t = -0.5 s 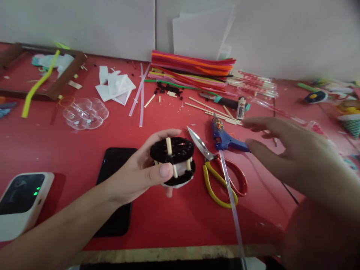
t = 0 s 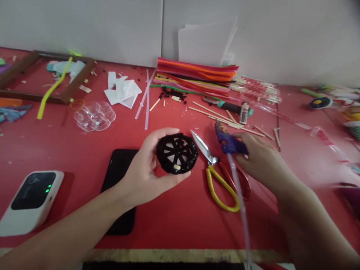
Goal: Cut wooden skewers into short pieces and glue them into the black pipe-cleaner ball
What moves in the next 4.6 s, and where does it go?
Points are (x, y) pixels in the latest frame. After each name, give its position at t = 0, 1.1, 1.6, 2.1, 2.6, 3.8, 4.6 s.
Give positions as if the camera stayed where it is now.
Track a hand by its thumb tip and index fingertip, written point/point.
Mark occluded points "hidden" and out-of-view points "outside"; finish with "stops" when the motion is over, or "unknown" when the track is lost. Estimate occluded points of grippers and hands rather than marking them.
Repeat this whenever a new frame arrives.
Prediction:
black pipe-cleaner ball: (177, 154) (172, 146) (172, 146) (172, 146) (172, 147) (160, 135) (154, 130)
blue hot glue gun: (228, 141) (238, 188) (239, 188) (239, 188) (239, 187) (234, 148) (233, 150)
left hand: (188, 173)/(178, 135) (178, 164)/(169, 127) (177, 163)/(169, 129) (177, 163)/(169, 130) (176, 162)/(170, 128) (173, 153)/(155, 120) (167, 140)/(156, 125)
right hand: (237, 149)/(230, 138) (226, 187)/(220, 176) (224, 187)/(223, 177) (224, 187)/(223, 179) (225, 186)/(224, 180) (234, 160)/(231, 147) (176, 157)/(174, 158)

